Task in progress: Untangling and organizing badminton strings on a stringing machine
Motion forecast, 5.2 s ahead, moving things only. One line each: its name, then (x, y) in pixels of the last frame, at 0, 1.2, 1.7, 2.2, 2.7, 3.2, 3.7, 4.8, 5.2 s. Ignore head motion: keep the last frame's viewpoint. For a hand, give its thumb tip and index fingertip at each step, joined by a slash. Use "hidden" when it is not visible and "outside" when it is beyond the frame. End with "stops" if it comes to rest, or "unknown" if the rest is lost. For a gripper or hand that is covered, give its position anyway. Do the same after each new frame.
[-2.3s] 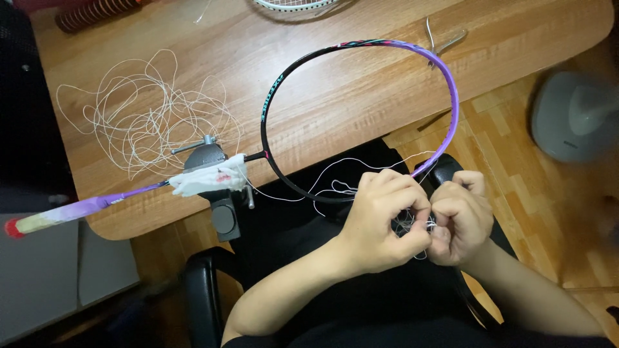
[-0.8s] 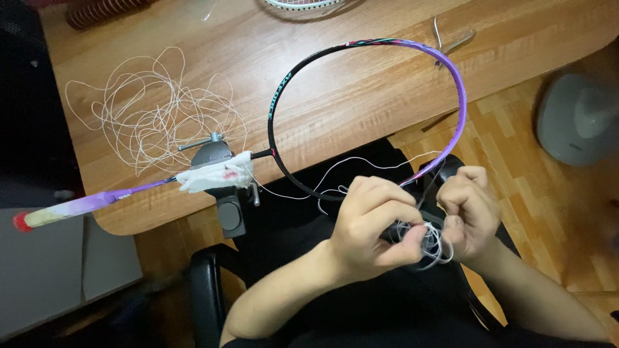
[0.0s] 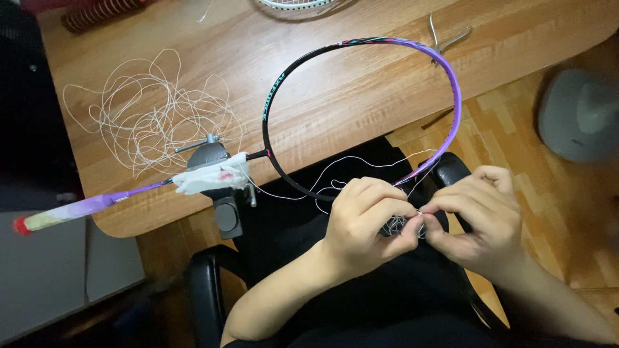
knotted bundle of white string: (404, 225) (407, 216) (387, 225) (398, 221) (396, 227) (396, 227) (417, 237) (405, 213) (404, 213)
left hand: (422, 213)/(412, 214) (386, 210)/(384, 214) (385, 224)/(341, 235) (393, 229)/(346, 232) (394, 238)/(364, 237) (397, 245)/(373, 238) (406, 230)/(395, 237) (398, 227)/(393, 239) (394, 226)/(390, 239)
right hand: (418, 210)/(427, 213) (431, 201)/(433, 203) (520, 151)/(512, 158) (591, 197)/(583, 180) unknown

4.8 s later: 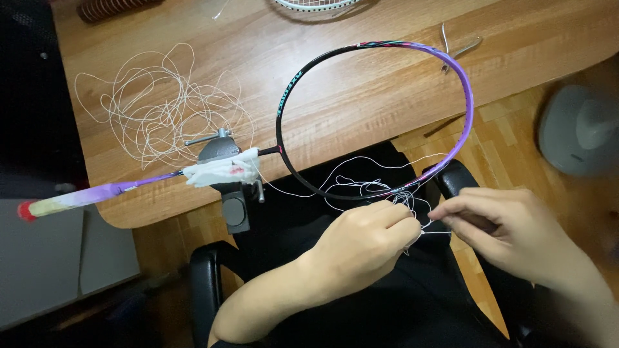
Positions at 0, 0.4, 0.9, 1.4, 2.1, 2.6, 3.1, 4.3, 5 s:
left hand: (408, 228)/(402, 239) (403, 227)/(399, 239) (394, 223)/(395, 240) (399, 224)/(401, 239) (428, 228)/(406, 248) (434, 244)/(406, 259) (432, 256)/(396, 268) (379, 279)/(335, 284) (377, 269)/(363, 200)
right hand: (446, 221)/(432, 219) (460, 208)/(461, 208) (587, 149)/(577, 156) (534, 167)/(535, 156) (432, 234)/(424, 223) (448, 221)/(454, 224) (457, 207)/(460, 207) (540, 156)/(529, 160) (589, 190)/(527, 225)

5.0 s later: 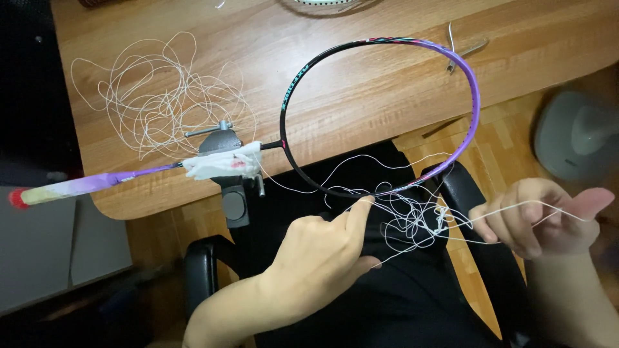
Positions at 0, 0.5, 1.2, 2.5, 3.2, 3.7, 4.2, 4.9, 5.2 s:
knotted bundle of white string: (420, 218) (419, 212) (412, 222) (416, 203) (425, 215) (432, 221) (428, 223) (424, 216) (428, 237)
left hand: (376, 268)/(365, 199) (361, 279)/(371, 199) (355, 317)/(395, 210) (425, 208)/(419, 217) (403, 211)/(403, 225) (429, 221)/(422, 228) (432, 226)/(423, 227) (411, 211)/(403, 231) (423, 215)/(411, 229)
right hand: (593, 196)/(529, 229) (589, 195)/(491, 196) (530, 233)/(515, 213) (539, 287)/(460, 182) (545, 211)/(555, 193) (437, 227)/(438, 219) (434, 230)/(434, 229) (414, 224)/(425, 228) (413, 229)/(431, 231)

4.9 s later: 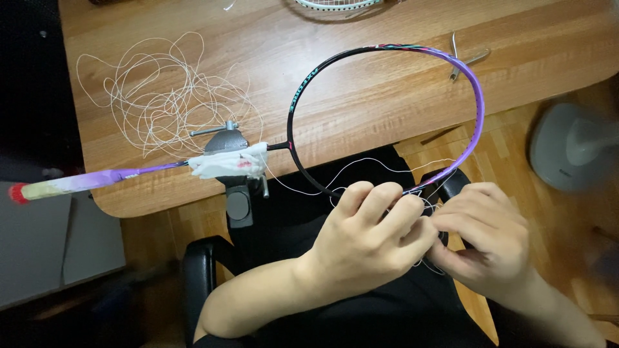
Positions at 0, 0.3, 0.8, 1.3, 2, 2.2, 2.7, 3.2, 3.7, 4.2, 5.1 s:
knotted bundle of white string: (429, 218) (433, 239) (436, 213) (434, 223) (434, 220) (437, 221) (441, 231) (443, 222) (434, 232) (429, 238) (433, 240)
left hand: (419, 213)/(409, 233) (430, 217)/(416, 231) (429, 248)/(420, 241) (421, 234)/(416, 229) (421, 227)/(405, 231) (432, 223)/(407, 229) (430, 230)/(423, 223) (437, 229)/(426, 229) (429, 229)/(416, 228) (430, 223)/(428, 224) (442, 231)/(439, 226)
right hand: (419, 227)/(429, 231) (417, 232)/(435, 235) (436, 239)/(437, 242) (444, 236)/(439, 237) (439, 243)/(436, 244) (438, 242)/(435, 242) (444, 228)/(453, 217) (440, 229)/(445, 230) (435, 230)/(441, 232) (440, 230)/(447, 238) (446, 227)/(451, 233)

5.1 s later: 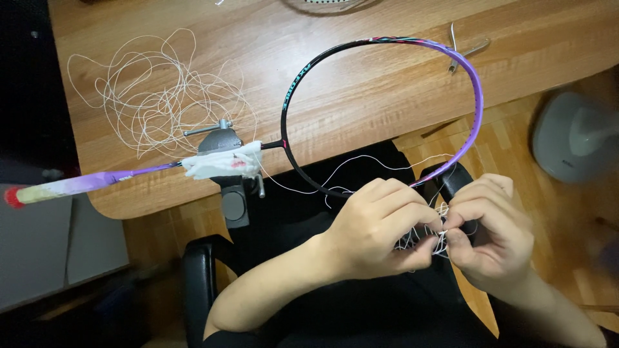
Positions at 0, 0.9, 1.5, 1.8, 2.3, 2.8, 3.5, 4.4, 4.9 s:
knotted bundle of white string: (431, 238) (433, 243) (424, 248) (422, 252) (422, 256) (421, 252) (412, 247) (423, 251) (422, 253)
left hand: (440, 229)/(437, 224) (435, 224)/(436, 221) (432, 228)/(426, 229) (435, 234)/(431, 236) (436, 240)/(433, 241) (437, 232)/(432, 234) (434, 226)/(431, 230) (434, 230)/(437, 227) (436, 231)/(440, 226)
right hand: (445, 224)/(450, 231) (438, 229)/(446, 230) (436, 234)/(445, 226) (439, 237)/(446, 233) (442, 229)/(450, 238) (436, 230)/(454, 239) (443, 220)/(457, 232) (441, 225)/(448, 220) (442, 226)/(449, 222)

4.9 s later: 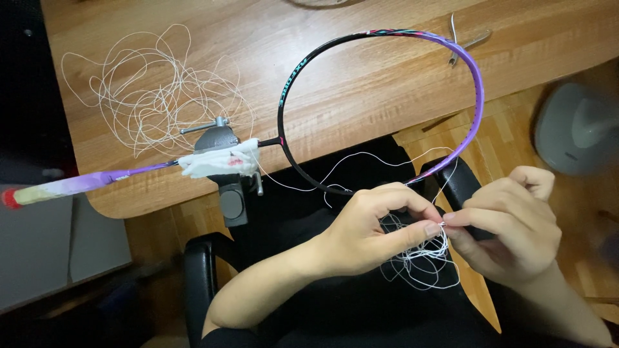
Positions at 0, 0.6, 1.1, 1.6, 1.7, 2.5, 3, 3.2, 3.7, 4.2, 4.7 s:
knotted bundle of white string: (422, 251) (418, 244) (408, 234) (392, 203) (391, 204) (416, 233) (415, 246) (416, 246) (422, 251) stops
left hand: (436, 228)/(440, 224) (432, 221)/(429, 219) (420, 208)/(418, 207) (415, 188)/(407, 187) (414, 188)/(408, 188) (426, 207)/(419, 206) (425, 218)/(422, 217) (426, 217)/(421, 217) (433, 220)/(423, 217) stops
right hand: (442, 223)/(449, 219) (435, 214)/(449, 219) (420, 202)/(437, 208) (425, 179)/(429, 191) (426, 181)/(429, 198) (429, 201)/(442, 199) (432, 211)/(441, 205) (434, 207)/(436, 208) (436, 208)/(446, 220) (438, 211)/(445, 213) (439, 211)/(448, 222)

